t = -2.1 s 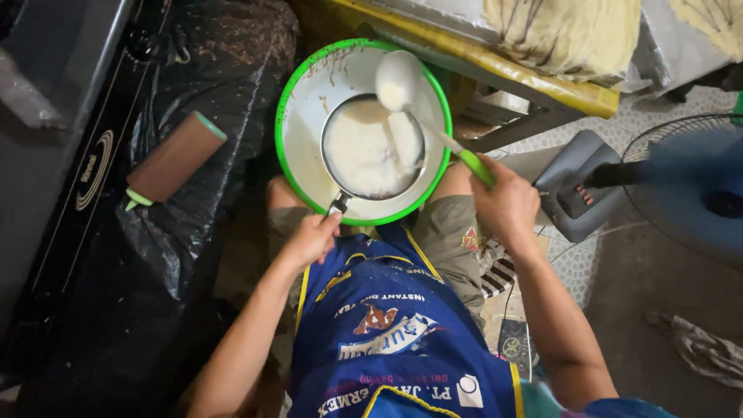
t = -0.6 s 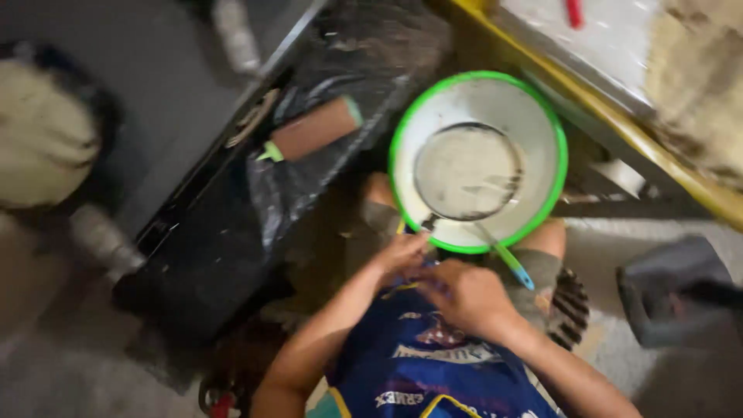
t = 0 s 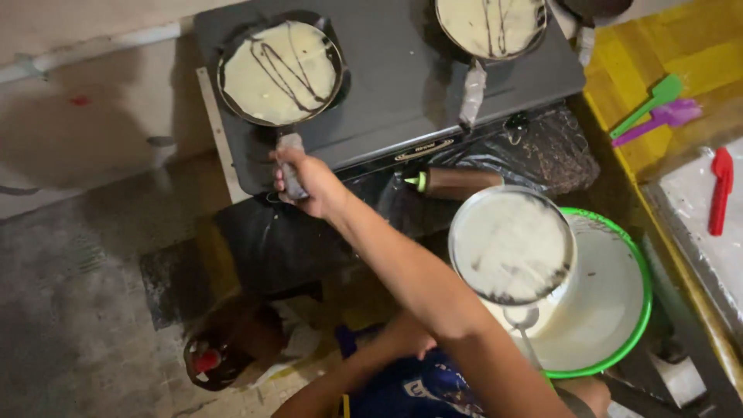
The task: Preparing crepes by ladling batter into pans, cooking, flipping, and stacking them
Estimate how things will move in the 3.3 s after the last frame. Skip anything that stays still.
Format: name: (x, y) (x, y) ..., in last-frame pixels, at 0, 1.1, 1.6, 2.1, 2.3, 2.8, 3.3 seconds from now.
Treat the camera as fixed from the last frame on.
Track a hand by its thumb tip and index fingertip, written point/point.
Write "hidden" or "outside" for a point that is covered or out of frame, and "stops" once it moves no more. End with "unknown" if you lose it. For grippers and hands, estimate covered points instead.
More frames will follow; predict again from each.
green frying pan with black handle: (512, 245) hidden hidden hidden hidden (337, 58) (337, 58)
dark frying pan with wrapped handle: (281, 72) outside outside outside outside (398, 130) (478, 219)
chocolate squeeze bottle with green nozzle: (459, 182) (459, 182) (459, 182) (459, 182) (459, 182) (466, 176) (563, 259)
chocolate-striped crepe: (279, 72) outside outside stops
chocolate-striped crepe: (512, 245) hidden hidden hidden hidden (337, 58) (337, 58)
right hand: (281, 147)/(274, 159) (732, 376)/(718, 352) outside outside outside (448, 207)/(454, 202) (546, 276)/(575, 241)

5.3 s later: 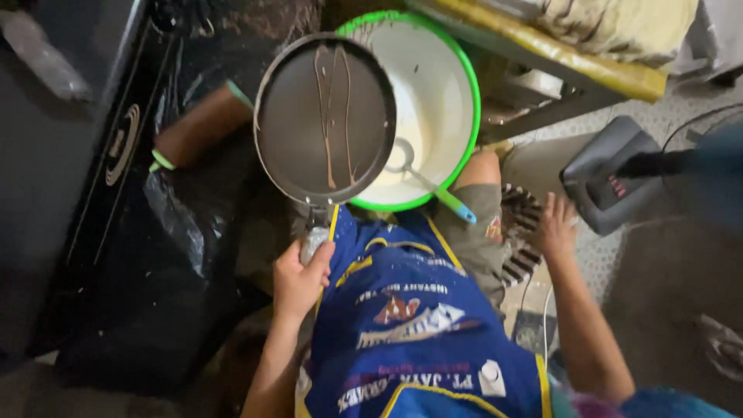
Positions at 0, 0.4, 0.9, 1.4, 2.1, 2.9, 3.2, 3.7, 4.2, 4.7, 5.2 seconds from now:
dark frying pan with wrapped handle: (325, 120) (328, 142) (327, 143) (352, 124) (339, 106) (411, 128) (432, 125) (445, 104) (416, 98) (427, 103) (401, 106)
metal ladle with green handle: (430, 185) (421, 178) (435, 169) (438, 146) (421, 80) (451, 114) (485, 106) (460, 118) (503, 121) (506, 120) (473, 136)
left hand: (329, 245)/(324, 257) (328, 234)/(321, 248) (316, 223)/(298, 227) (334, 183)/(328, 196) (334, 185)/(347, 199) (378, 180)/(374, 195) (383, 206)/(375, 215) (409, 211)/(401, 222) (375, 196)/(369, 208) (379, 198)/(375, 210) (344, 196)/(322, 197)
right hand: (527, 222)/(546, 197) (446, 198)/(448, 200) (471, 188)/(465, 179) (496, 179)/(493, 152) (487, 133)/(478, 101) (501, 168)/(502, 139) (520, 169)/(527, 138) (520, 178)/(519, 149) (577, 195)/(563, 161) (559, 186)/(562, 159) (496, 178)/(507, 167)

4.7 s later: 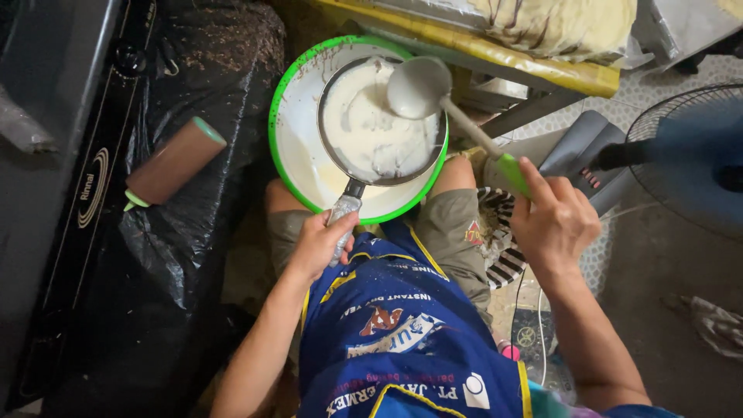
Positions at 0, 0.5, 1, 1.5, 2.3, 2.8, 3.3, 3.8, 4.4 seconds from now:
dark frying pan with wrapped handle: (382, 121) (358, 127) (361, 145) (308, 119) outside outside outside outside hidden
dark frying pan with wrapped handle: outside outside outside outside outside outside outside (170, 11) (83, 222)
metal ladle with green handle: (469, 128) (446, 144) (408, 193) (404, 189) (396, 183) stops
chocolate squeeze bottle with green nozzle: (175, 163) (175, 163) (175, 163) (175, 163) (175, 163) (175, 163) (175, 163) (175, 163) (208, 136)
left hand: (356, 213)/(354, 225) (322, 215)/(301, 218) (310, 217)/(295, 207) (337, 203)/(335, 214) (11, 73)/(45, 81) unknown
right hand: (526, 187)/(524, 161) (471, 183)/(481, 172) (431, 216)/(429, 205) (193, 161)/(187, 159) (334, 27)/(301, 29) (556, 2)/outside outside (315, 110)/(315, 157) (230, 163)/(218, 117)

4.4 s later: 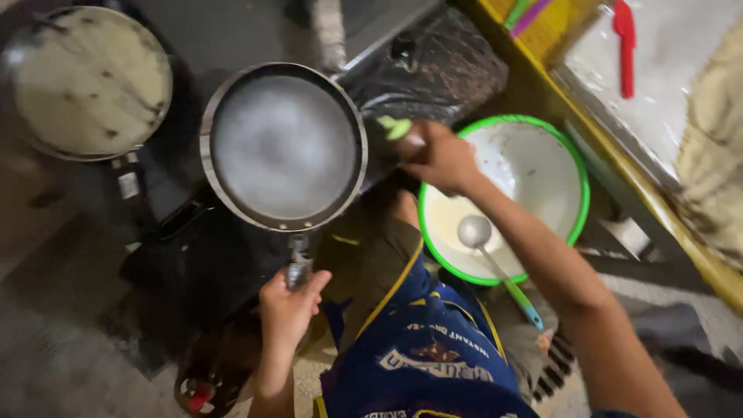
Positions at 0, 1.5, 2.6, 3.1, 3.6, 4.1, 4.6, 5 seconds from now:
dark frying pan with wrapped handle: (284, 147) (258, 83) (472, 169) (494, 200) (498, 180) (508, 179) (535, 233) (544, 234)
metal ladle with green handle: (498, 269) (498, 269) (523, 268) (577, 279) (595, 244) (615, 245) (600, 253) (627, 258)
chocolate squeeze bottle with green nozzle: (409, 142) (388, 150) (348, 134) stops
left hand: (329, 275)/(315, 284) (348, 233)/(325, 238) (418, 262)/(394, 264) (435, 241)/(413, 237) (457, 224)/(441, 242) (470, 261)/(461, 276) (492, 264)/(468, 278) (478, 291)/(461, 298)
right hand: (408, 171)/(422, 131) (360, 170)/(350, 157) (535, 297)/(536, 293) (605, 324)/(603, 302) (618, 304)/(618, 274) (640, 314)/(639, 283) (607, 322)/(619, 293) (623, 328)/(641, 303)

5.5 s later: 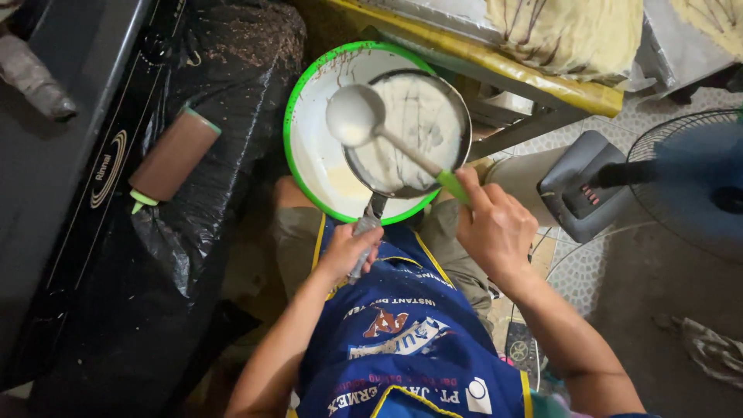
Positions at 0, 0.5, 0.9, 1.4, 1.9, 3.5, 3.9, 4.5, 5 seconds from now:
green frying pan with black handle: outside outside outside outside outside outside outside (195, 46) (39, 235)
dark frying pan with wrapped handle: (407, 134) (364, 138) (383, 157) (355, 132) (243, 140) hidden hidden hidden outside
metal ladle with green handle: (404, 147) (428, 182) (411, 199) (398, 194) (410, 201) stops
chocolate squeeze bottle with green nozzle: (175, 157) (175, 157) (175, 157) (175, 157) (175, 157) (175, 157) (175, 157) (175, 157) (198, 156)
left hand: (381, 229)/(376, 244) (312, 214)/(294, 225) (317, 233)/(303, 230) (333, 217)/(325, 231) (266, 248)/(264, 238) unknown
right hand: (466, 204)/(458, 174) (460, 206)/(460, 202) (436, 219)/(429, 208) (396, 219)/(393, 197) outside (545, 36)/outside outside (319, 155)/(309, 181) (178, 183)/(174, 171)

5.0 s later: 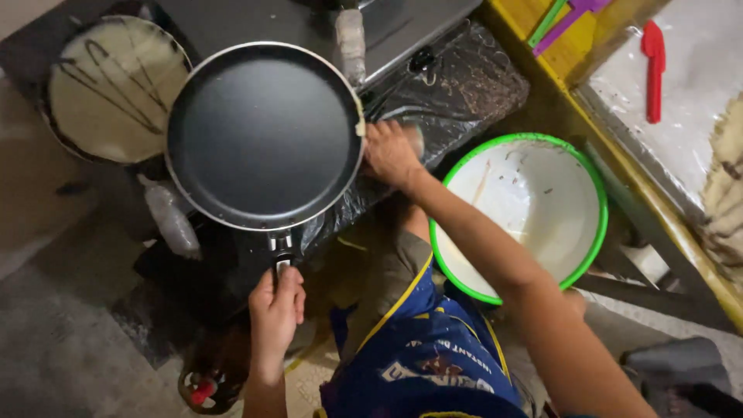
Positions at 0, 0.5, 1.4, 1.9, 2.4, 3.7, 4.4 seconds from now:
green frying pan with black handle: (265, 136) (503, 231) (444, 167) (253, 140) (460, 198) (491, 177) (522, 178)
metal ladle with green handle: (506, 281) (506, 281) (506, 281) (506, 281) (512, 277) (579, 244) (589, 262)
chocolate squeeze bottle with green nozzle: (392, 144) (552, 275) (573, 224) (380, 134) (365, 147) stops
left hand: (290, 266)/(300, 281) (445, 297)/(434, 313) (402, 272)/(399, 287) (307, 281)/(319, 277) (411, 277)/(396, 285) (453, 221)/(446, 238) (477, 257)/(474, 275)
right hand: (362, 153)/(364, 142) (531, 301)/(558, 261) (548, 223)/(597, 199) (364, 173)/(352, 146) (533, 307)/(534, 302) (620, 315)/(620, 283) (639, 348)/(632, 314)

